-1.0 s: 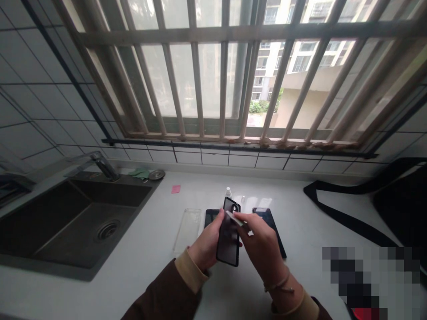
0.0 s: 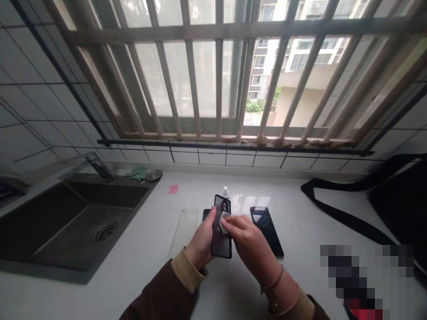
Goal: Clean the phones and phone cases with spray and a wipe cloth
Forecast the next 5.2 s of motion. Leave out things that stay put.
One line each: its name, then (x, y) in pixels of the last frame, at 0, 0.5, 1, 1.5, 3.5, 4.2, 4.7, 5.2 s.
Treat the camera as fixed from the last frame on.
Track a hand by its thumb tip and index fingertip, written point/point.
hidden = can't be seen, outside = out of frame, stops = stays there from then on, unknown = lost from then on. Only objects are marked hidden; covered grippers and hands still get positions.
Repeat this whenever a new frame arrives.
black-rimmed translucent phone case: (222, 228) (229, 240) (219, 223) (226, 230) (231, 242) (224, 235) (215, 223) (209, 219)
small gray wipe cloth: (225, 223) (234, 212) (223, 221) (227, 211) (240, 210) (242, 205) (231, 222) (227, 230)
left hand: (217, 208)/(232, 213) (232, 219)/(235, 208) (212, 208)/(217, 196) (221, 211)/(226, 199) (240, 224)/(245, 218) (222, 207)/(239, 216) (210, 205)/(211, 201) (198, 202)/(210, 198)
right hand: (231, 227)/(216, 222) (240, 221)/(229, 207) (232, 227)/(218, 220) (235, 223)/(223, 209) (250, 218)/(239, 205) (247, 213)/(241, 203) (233, 226)/(223, 224) (228, 227)/(219, 224)

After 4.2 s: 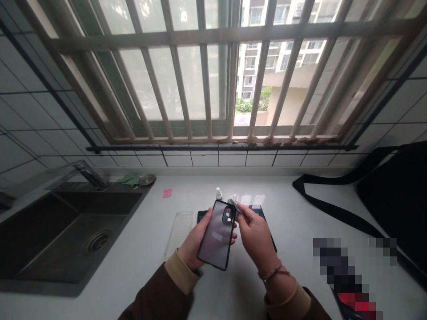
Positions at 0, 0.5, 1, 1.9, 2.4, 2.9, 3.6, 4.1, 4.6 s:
black-rimmed translucent phone case: (217, 236) (208, 225) (201, 221) (186, 226) (177, 221) (202, 224) (214, 251) stops
small gray wipe cloth: (234, 205) (223, 223) (220, 231) (212, 224) (208, 238) (220, 225) (228, 216) (230, 217) (226, 213)
left hand: (214, 209)/(231, 216) (202, 207)/(204, 203) (190, 205)/(202, 201) (184, 216)/(184, 209) (175, 208)/(172, 208) (198, 204)/(201, 209) (226, 231)/(233, 234) (227, 230)/(234, 230) (233, 234)/(234, 228)
right hand: (238, 213)/(233, 203) (225, 227)/(216, 225) (220, 228)/(211, 225) (212, 232)/(210, 224) (210, 239)/(205, 237) (222, 221)/(216, 216) (233, 219)/(225, 211) (235, 212)/(234, 207) (233, 219)/(231, 207)

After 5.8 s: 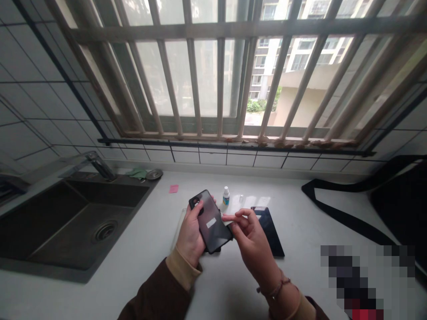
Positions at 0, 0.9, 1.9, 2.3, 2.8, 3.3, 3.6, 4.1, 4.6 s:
black-rimmed translucent phone case: (211, 221) (213, 220) (207, 221) (214, 225) (203, 219) (201, 216) (221, 239) (208, 224) (222, 239)
small gray wipe cloth: (231, 226) (236, 222) (211, 237) (217, 224) (206, 241) (232, 222) (248, 206) (212, 236) (254, 206)
left hand: (205, 201)/(205, 197) (201, 201)/(213, 198) (190, 203)/(205, 203) (198, 202)/(209, 196) (181, 205)/(196, 196) (179, 201)/(196, 191) (218, 204)/(233, 206) (194, 201)/(210, 198) (217, 205)/(233, 211)
right hand: (233, 221)/(237, 219) (239, 226)/(236, 216) (219, 246)/(205, 242) (224, 233)/(211, 226) (214, 248)/(202, 247) (238, 220)/(228, 213) (251, 217)/(245, 201) (223, 244)/(210, 244) (258, 208)/(251, 202)

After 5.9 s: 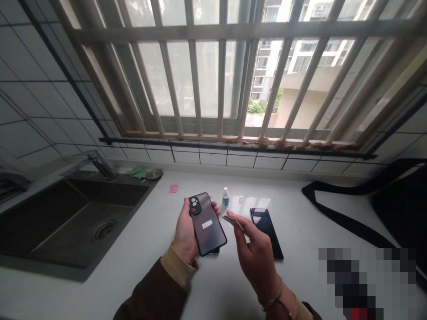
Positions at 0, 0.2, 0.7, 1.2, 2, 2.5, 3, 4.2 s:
black-rimmed translucent phone case: (206, 223) (195, 219) (193, 217) (209, 222) (236, 232) (237, 233) (234, 233) (234, 233)
small gray wipe cloth: (234, 223) (214, 228) (202, 246) (219, 252) (239, 227) (260, 215) (263, 216) (258, 213)
dark smartphone with gray back: (267, 233) (267, 233) (267, 233) (267, 233) (267, 233) (267, 233) (264, 233) (249, 215)
left hand: (191, 198)/(209, 198) (174, 205)/(194, 198) (169, 204)/(188, 199) unknown
right hand: (236, 228)/(228, 216) (223, 242)/(210, 234) (214, 263)/(198, 260) (220, 250)/(211, 247) (242, 226)/(239, 228) (260, 215)/(260, 221) (268, 217)/(268, 222) (260, 205)/(254, 209)

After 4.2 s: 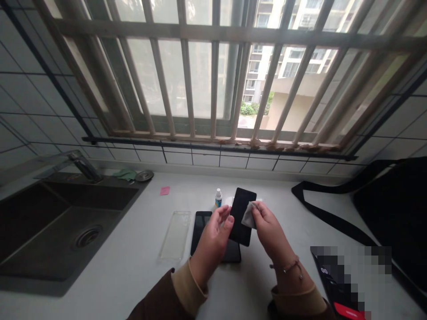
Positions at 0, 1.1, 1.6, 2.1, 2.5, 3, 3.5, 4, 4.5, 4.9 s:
small gray wipe cloth: (250, 214) (234, 222) (251, 203) (213, 227) (198, 246) (211, 219) (226, 209) (211, 225) (218, 218) (232, 209)
dark smartphone with gray back: (242, 216) (229, 243) (230, 250) (215, 234) (200, 224) (217, 225) (221, 230) (202, 215) (210, 215) (225, 228)
left hand: (234, 218)/(233, 208) (234, 222)/(240, 222) (218, 213)/(242, 226) (208, 206)/(227, 212) (191, 202)/(212, 207) (212, 207)/(233, 211) (218, 210)/(232, 206) (194, 203)/(213, 197) (203, 204)/(217, 201) (222, 212)/(229, 214)
right hand: (252, 206)/(247, 210) (235, 217)/(235, 226) (249, 211)/(245, 203) (223, 241)/(206, 227) (196, 283)/(189, 241) (204, 255)/(210, 214) (219, 230)/(224, 204) (213, 245)/(206, 224) (220, 234)/(215, 215) (233, 221)/(236, 200)

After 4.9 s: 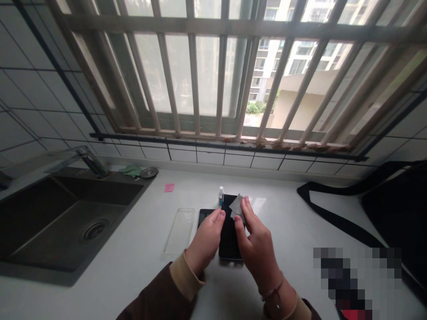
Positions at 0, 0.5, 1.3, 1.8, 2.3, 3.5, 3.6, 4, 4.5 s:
small gray wipe cloth: (238, 207) (231, 210) (230, 217) (227, 228) (240, 208) (213, 263) (211, 271) (225, 247) (238, 216)
dark smartphone with gray back: (231, 227) (221, 220) (199, 216) (192, 215) (229, 245) (214, 236) (213, 235) (213, 214) (218, 214)
left hand: (227, 211)/(234, 213) (212, 205)/(218, 210) (195, 204)/(197, 197) (192, 198)/(194, 196) (236, 220)/(242, 237) unknown
right hand: (238, 220)/(242, 199) (231, 222)/(231, 204) (228, 221)/(218, 215) (231, 221)/(224, 223) (245, 216)/(236, 211) (222, 277)/(204, 272) (220, 281)/(202, 277) (233, 256)/(218, 242) (237, 217)/(228, 213)

